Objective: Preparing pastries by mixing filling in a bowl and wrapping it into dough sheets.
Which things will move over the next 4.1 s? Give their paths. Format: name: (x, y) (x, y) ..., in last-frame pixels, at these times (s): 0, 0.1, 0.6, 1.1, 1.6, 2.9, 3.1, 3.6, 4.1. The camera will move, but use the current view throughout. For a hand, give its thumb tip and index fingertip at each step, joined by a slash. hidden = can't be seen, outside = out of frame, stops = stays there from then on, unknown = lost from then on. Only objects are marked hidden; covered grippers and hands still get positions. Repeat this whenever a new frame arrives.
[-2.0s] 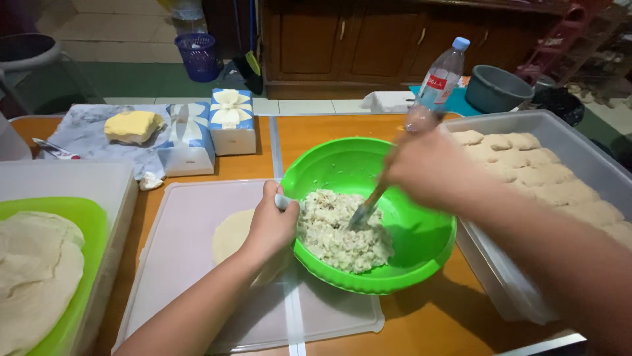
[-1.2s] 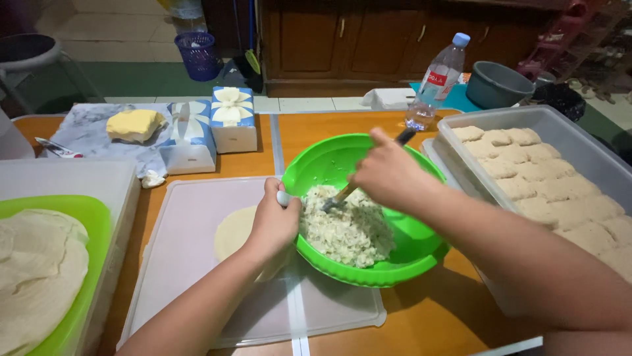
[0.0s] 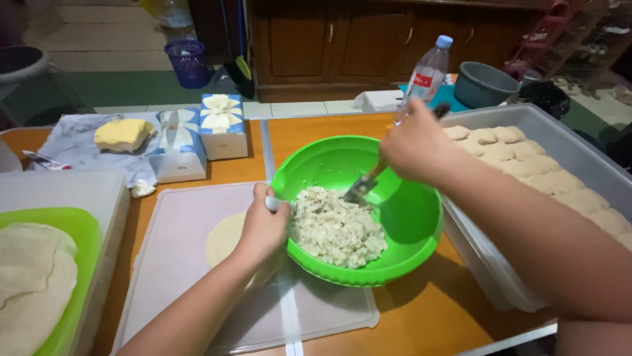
long wooden-handled spatula: (390, 160) (385, 144) (332, 164) (363, 156) (371, 144) (415, 177) (385, 201) (369, 208) (377, 205)
right hand: (405, 157)/(409, 161) (398, 148)/(388, 155) (340, 161)/(339, 167) (370, 158)/(353, 163) (379, 151)/(366, 157) (401, 186)/(402, 184) (392, 207)/(380, 206) (378, 223)/(380, 218) (384, 216)/(388, 213)

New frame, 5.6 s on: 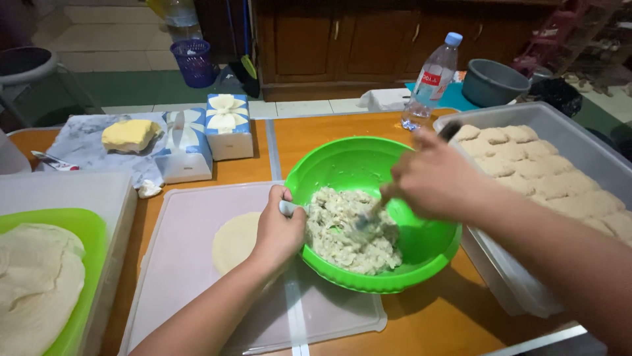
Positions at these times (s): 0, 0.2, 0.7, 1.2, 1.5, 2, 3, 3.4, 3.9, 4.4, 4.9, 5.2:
green plastic mixing bowl: (373, 214) (372, 212) (372, 211) (370, 211) (372, 210) (371, 205) (368, 207) (367, 194) (329, 113) (325, 118) (320, 110) (320, 110)
long wooden-handled spatula: (401, 181) (381, 173) (382, 188) (414, 188) (399, 167) (415, 160) (387, 88) stops
pale blue plastic spoon: (290, 209) (290, 210) (289, 209) (288, 210) (290, 209) (291, 207) (295, 209) (289, 201) (268, 118) (270, 116) (264, 111) (264, 111)
translucent rectangular plastic lid: (256, 267) (256, 267) (256, 267) (256, 267) (256, 267) (256, 267) (256, 267) (256, 267) (256, 267) (256, 267) (256, 267) (248, 235)
left hand: (300, 208)/(291, 200) (299, 208)/(291, 200) (298, 209)/(290, 201) (298, 210)/(290, 202) (300, 209)/(291, 201) (299, 208)/(290, 200) (303, 210)/(295, 197) (300, 202)/(293, 188) (278, 123)/(270, 110) (282, 120)/(270, 110) (203, 183)/(185, 162) (177, 261)/(165, 247)
right hand: (409, 183)/(390, 188) (388, 181)/(372, 186) (396, 184)/(371, 196) (424, 199)/(392, 204) (408, 180)/(388, 186) (423, 173)/(418, 180) (467, 215)/(497, 206) (444, 163)/(445, 178) (389, 71)/(387, 80) (378, 96)/(373, 100) (370, 116)/(386, 119) (356, 228)/(359, 228)

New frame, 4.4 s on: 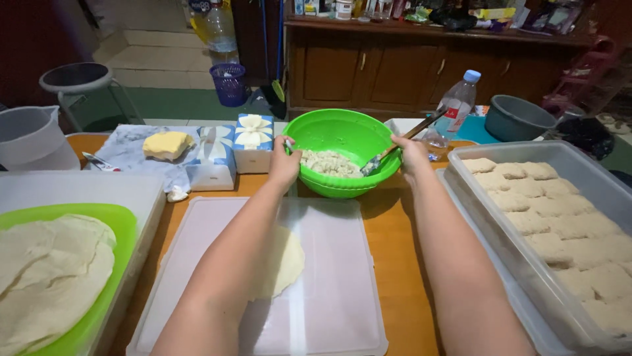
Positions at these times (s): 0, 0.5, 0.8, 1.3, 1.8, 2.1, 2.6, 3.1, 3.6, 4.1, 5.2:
pale blue plastic spoon: (289, 148) (285, 145) (285, 145) (285, 145) (291, 142) (322, 141) (321, 150) (322, 141) (319, 154) (316, 154) (330, 148)
translucent rectangular plastic lid: (267, 271) (267, 271) (257, 263) (280, 266) (288, 267) (298, 257) stops
left hand: (300, 153)/(290, 142) (221, 208)/(208, 187) (188, 280)/(179, 264) (211, 279)/(211, 259) (235, 200)/(243, 185) (240, 200)/(249, 184) (286, 186)/(285, 154) (282, 191)/(292, 155) (276, 194)/(294, 156) (278, 198)/(294, 157) (276, 199)/(293, 156)
right hand: (393, 137)/(388, 140) (383, 157)/(398, 161) (362, 265)/(365, 265) (364, 224)/(378, 228) (283, 147)/(288, 142) (332, 133)/(330, 131) (340, 151)/(339, 149) (343, 145)/(338, 142) (338, 157)/(331, 158) (332, 157)/(325, 155) (342, 146)/(342, 146)

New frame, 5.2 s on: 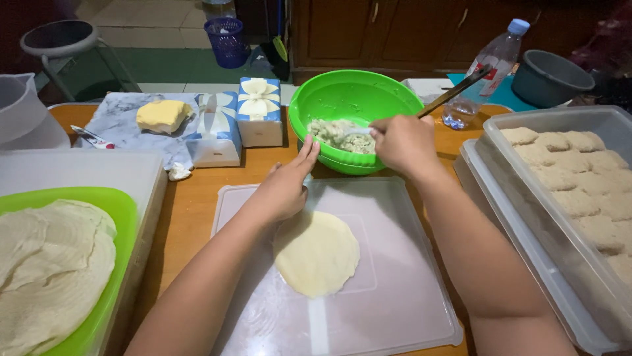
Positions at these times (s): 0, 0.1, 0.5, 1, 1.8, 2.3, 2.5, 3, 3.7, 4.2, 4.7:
pale blue plastic spoon: (359, 132) (359, 128) (362, 135) (369, 143) (367, 127) (355, 236) (356, 248) (346, 255) (350, 253) (341, 251) (350, 242)
left hand: (297, 194)/(316, 143) (298, 194)/(316, 143) (299, 194)/(316, 143) (298, 195)/(317, 143) (296, 192)/(315, 145) (279, 224)/(284, 213) (279, 261)/(283, 247) (275, 267)/(283, 256) (265, 263)/(276, 253) (263, 262)/(275, 252) (269, 268)/(279, 257)
right hand: (374, 130)/(373, 129) (375, 134)/(374, 134) (377, 130)/(379, 130) (377, 137)/(379, 137) (388, 133)/(387, 127) (383, 241)/(376, 229) (383, 254)/(373, 242) (382, 261)/(368, 252) (380, 257)/(370, 247) (372, 253)/(362, 245) (384, 243)/(375, 234)

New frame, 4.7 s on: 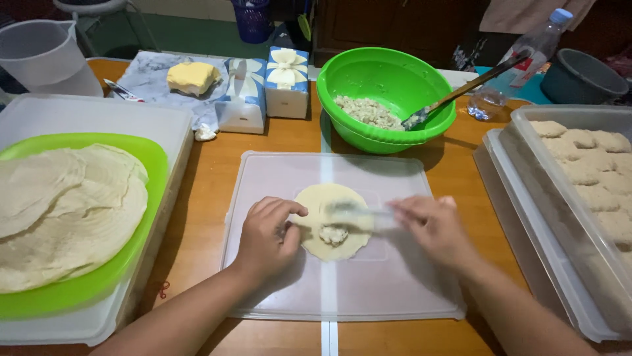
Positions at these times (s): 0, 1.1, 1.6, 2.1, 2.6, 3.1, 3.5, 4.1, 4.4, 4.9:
pale blue plastic spoon: (365, 211) (404, 124) (410, 122) stops
small round dough sheet: (333, 222) (333, 222) (331, 217) (331, 210) stops
left hand: (287, 224)/(298, 214) (313, 261)/(311, 261) (308, 262)/(317, 255) (315, 248)/(321, 240) (314, 235)/(322, 222) (312, 229)/(322, 212) (310, 227)/(321, 211) (308, 227)/(318, 214) (310, 227)/(320, 214) (308, 227)/(315, 211)
right hand: (399, 214)/(390, 205) (401, 142)/(403, 129) (350, 263)/(350, 255) (352, 250)/(348, 241) (352, 222)/(341, 217) (341, 215)/(334, 210) (343, 212)/(336, 209) (322, 257)/(323, 222) (338, 229)/(329, 205) (328, 248)/(327, 210)

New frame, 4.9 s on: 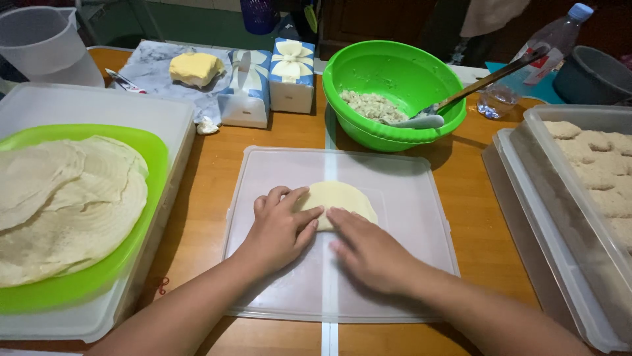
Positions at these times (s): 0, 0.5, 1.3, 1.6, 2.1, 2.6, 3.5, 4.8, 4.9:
small round dough sheet: (334, 206) (331, 207) (337, 206) (341, 202) (347, 202) (348, 202) (353, 216) (336, 208) (336, 208)
left hand: (313, 228)/(321, 211) (307, 217)/(305, 196) (298, 195)/(294, 184) (310, 188)/(303, 174) (332, 188)/(330, 179) (324, 201)/(331, 191) (361, 203)/(377, 200) (332, 199)/(344, 198) (330, 201)/(343, 199)
right hand: (333, 250)/(333, 211) (341, 237)/(338, 204) (310, 240)/(306, 230) (312, 233)/(307, 217) (332, 238)/(326, 225) (331, 253)/(330, 225) (339, 263)/(339, 223) (344, 227)/(351, 211) (344, 228)/(348, 215)

